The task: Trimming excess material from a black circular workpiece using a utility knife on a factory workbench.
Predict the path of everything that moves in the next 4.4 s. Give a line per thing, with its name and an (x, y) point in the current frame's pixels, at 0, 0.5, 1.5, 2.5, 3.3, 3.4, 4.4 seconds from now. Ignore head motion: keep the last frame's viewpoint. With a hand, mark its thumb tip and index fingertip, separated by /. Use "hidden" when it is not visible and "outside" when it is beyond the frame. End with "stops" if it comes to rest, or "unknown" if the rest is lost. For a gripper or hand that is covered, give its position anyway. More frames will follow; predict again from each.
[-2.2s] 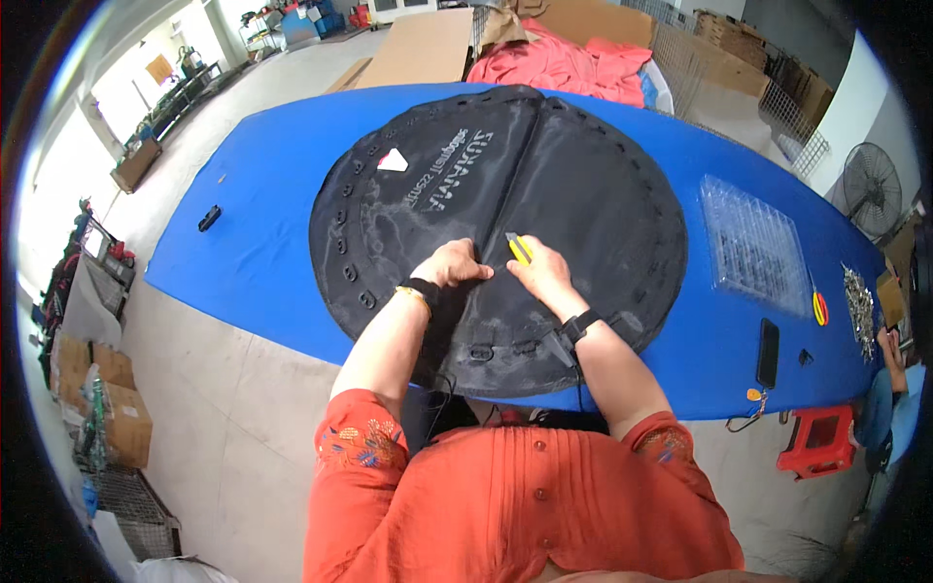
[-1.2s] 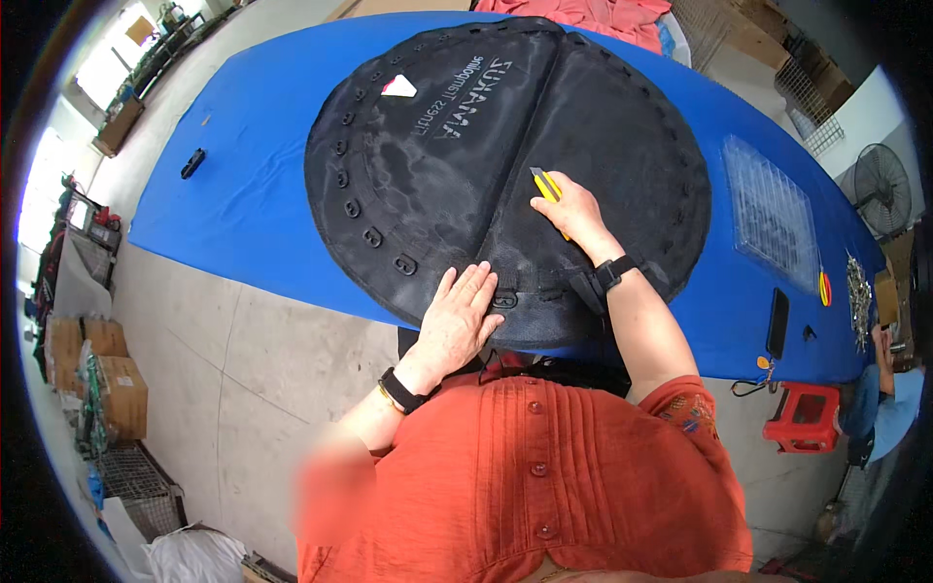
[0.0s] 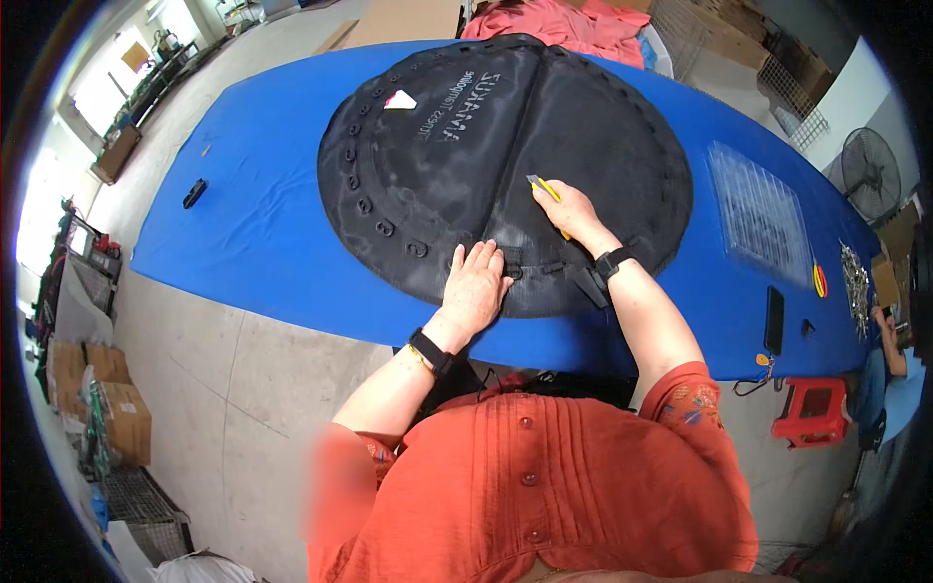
yellow utility knife: (547, 191) (555, 215) (536, 228) stops
left hand: (506, 281)/(498, 251) (511, 247)/(501, 222) (501, 222)/(494, 212) stops
right hand: (532, 194)/(541, 189) (544, 220)/(550, 209) (528, 234)/(531, 219) stops

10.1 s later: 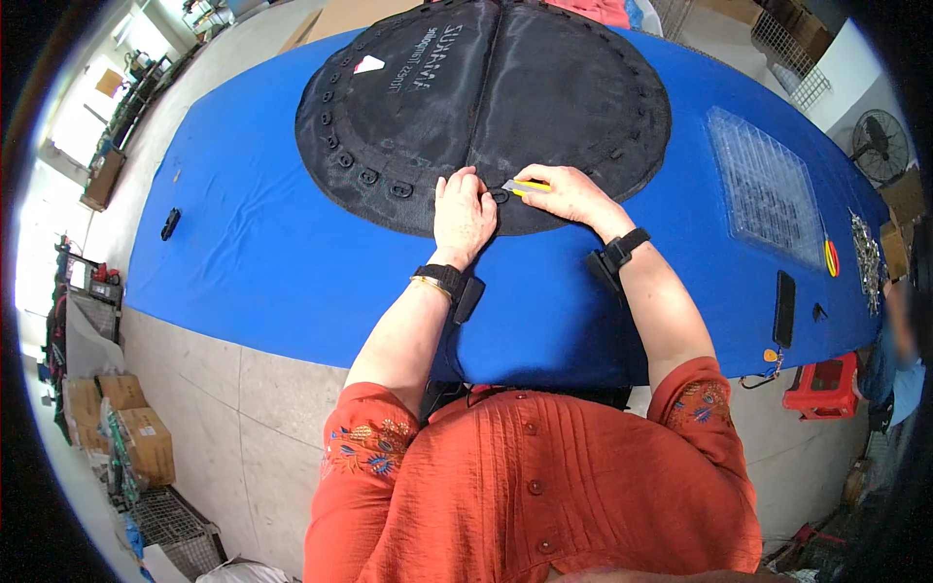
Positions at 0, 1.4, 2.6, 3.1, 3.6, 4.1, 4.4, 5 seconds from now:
right hand: (522, 197)/(517, 183) (520, 196)/(516, 179) (527, 191)/(523, 175) (525, 184)/(522, 171) (521, 186)/(522, 171) (521, 187)/(523, 172) (521, 186)/(524, 172) (524, 175)/(529, 166)

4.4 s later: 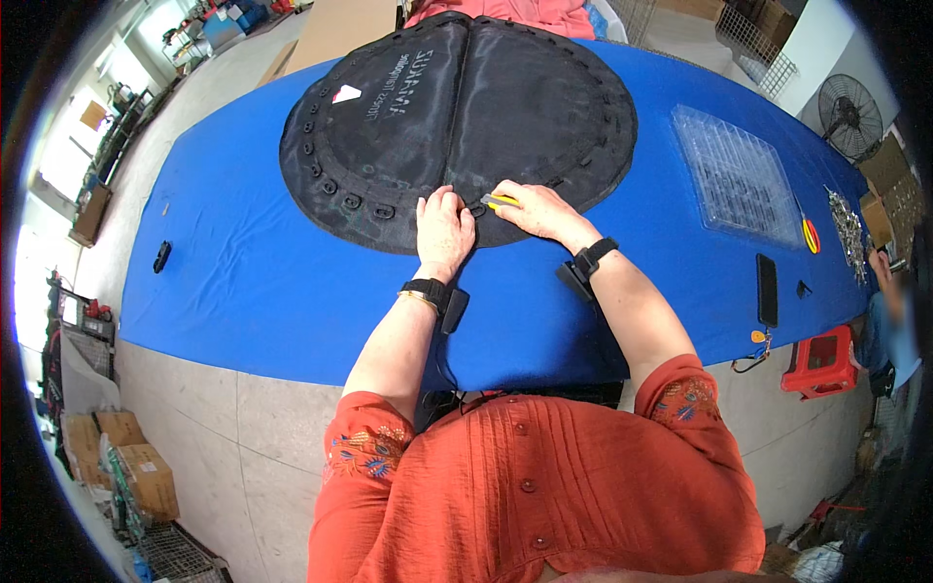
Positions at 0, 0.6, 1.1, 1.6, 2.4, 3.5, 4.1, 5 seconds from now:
yellow utility knife: (503, 200) (508, 196) (503, 199) (518, 191) (499, 222) (486, 219) (484, 218) (492, 215)
left hand: (467, 212)/(460, 204) (465, 210)/(458, 204) (469, 209)/(456, 203) (477, 214)/(464, 199) (458, 232)/(439, 217) (450, 234)/(444, 231) stops
right hand: (496, 212)/(498, 198) (498, 201)/(502, 192) (493, 208)/(495, 196) (506, 195)/(513, 183) (496, 234)/(493, 214) (487, 225)/(480, 212) stops

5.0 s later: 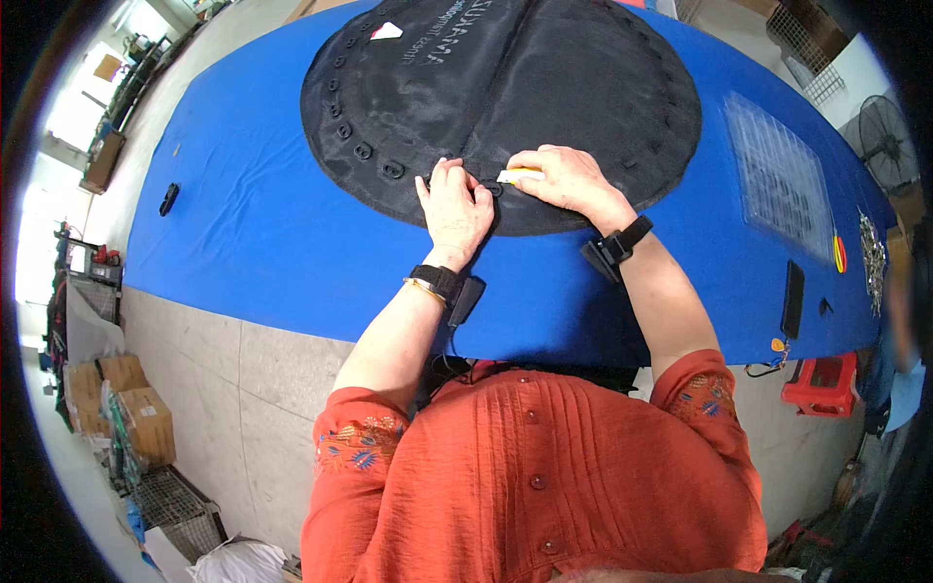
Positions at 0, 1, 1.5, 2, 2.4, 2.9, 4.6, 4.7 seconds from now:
yellow utility knife: (522, 175) (526, 164) (525, 164) (526, 164) (530, 174) (528, 186) (504, 200) (504, 201)
left hand: (476, 189)/(470, 184) (493, 181)/(484, 180) (479, 186)/(478, 181) (481, 192)/(482, 184) (479, 202)/(483, 184) (476, 212)/(474, 203) (504, 256)/(481, 215) unknown
right hand: (517, 183)/(514, 170) (514, 171)/(519, 162) (514, 170)/(519, 161) (515, 170)/(520, 159) (518, 180)/(521, 170) (517, 194)/(523, 185) (499, 208)/(502, 195) (499, 208)/(503, 195)

